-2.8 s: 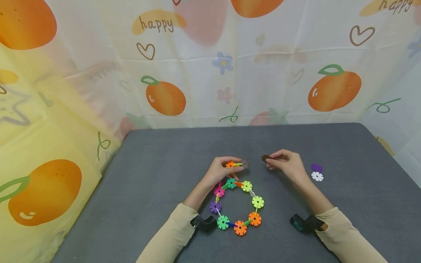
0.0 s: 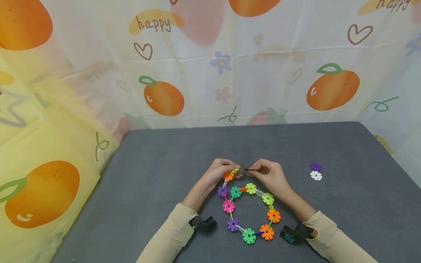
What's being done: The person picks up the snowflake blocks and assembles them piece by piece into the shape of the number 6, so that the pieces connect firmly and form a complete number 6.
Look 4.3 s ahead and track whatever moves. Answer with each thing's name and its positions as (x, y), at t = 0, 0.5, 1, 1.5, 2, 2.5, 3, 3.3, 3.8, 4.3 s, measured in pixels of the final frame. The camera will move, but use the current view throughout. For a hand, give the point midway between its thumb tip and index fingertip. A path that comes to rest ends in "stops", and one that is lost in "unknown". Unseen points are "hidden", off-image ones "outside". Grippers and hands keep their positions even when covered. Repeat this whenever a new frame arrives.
brown snowflake block: (247, 169) (249, 163) (248, 167) (248, 169) (248, 165) (248, 166) (248, 169) (247, 165) (248, 166) (250, 160)
right hand: (245, 172) (246, 164) (246, 170) (245, 172) (245, 166) (245, 168) (244, 171) (244, 167) (246, 169) (248, 161)

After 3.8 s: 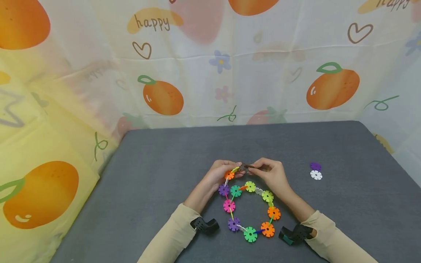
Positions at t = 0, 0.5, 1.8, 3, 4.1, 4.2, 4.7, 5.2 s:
right hand: (245, 169) (248, 161) (248, 167) (245, 168) (244, 170) (245, 168) (264, 161) (300, 161)

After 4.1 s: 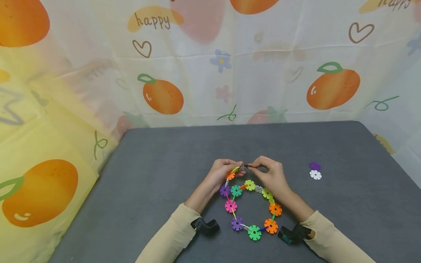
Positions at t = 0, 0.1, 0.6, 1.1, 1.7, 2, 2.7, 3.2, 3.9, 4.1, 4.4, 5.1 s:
purple snowflake block: (314, 166) (314, 166) (314, 166) (314, 166) (315, 166) (300, 160) (263, 164) (255, 167) (254, 168) (254, 168) (253, 168) (252, 171)
right hand: (244, 169) (245, 168) (264, 160) (300, 161) (307, 165) (295, 156) (259, 162) (252, 166) (251, 167) stops

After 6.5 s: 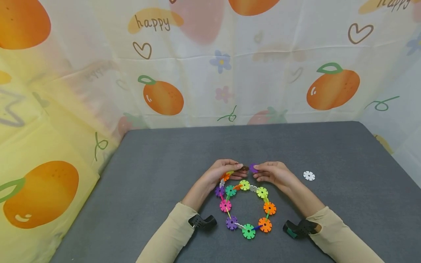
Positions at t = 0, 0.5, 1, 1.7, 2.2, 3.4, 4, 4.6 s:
white snowflake block: (309, 175) (309, 175) (309, 175) (309, 175) (309, 175) (310, 175) (266, 163) (255, 171)
right hand: (251, 167) (248, 171) (249, 171) (273, 155) (294, 163) (298, 170) (261, 159) (252, 167)

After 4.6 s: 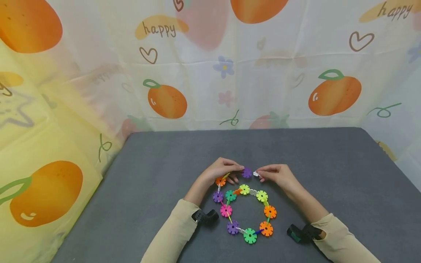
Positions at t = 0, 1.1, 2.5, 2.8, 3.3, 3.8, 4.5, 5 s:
multicolored snowflake block assembly: (230, 196) (230, 198) (234, 200) (237, 202) (237, 201) stops
right hand: (254, 170) (249, 175) (249, 177) (249, 177) (250, 173) (255, 171) (251, 171) (251, 173)

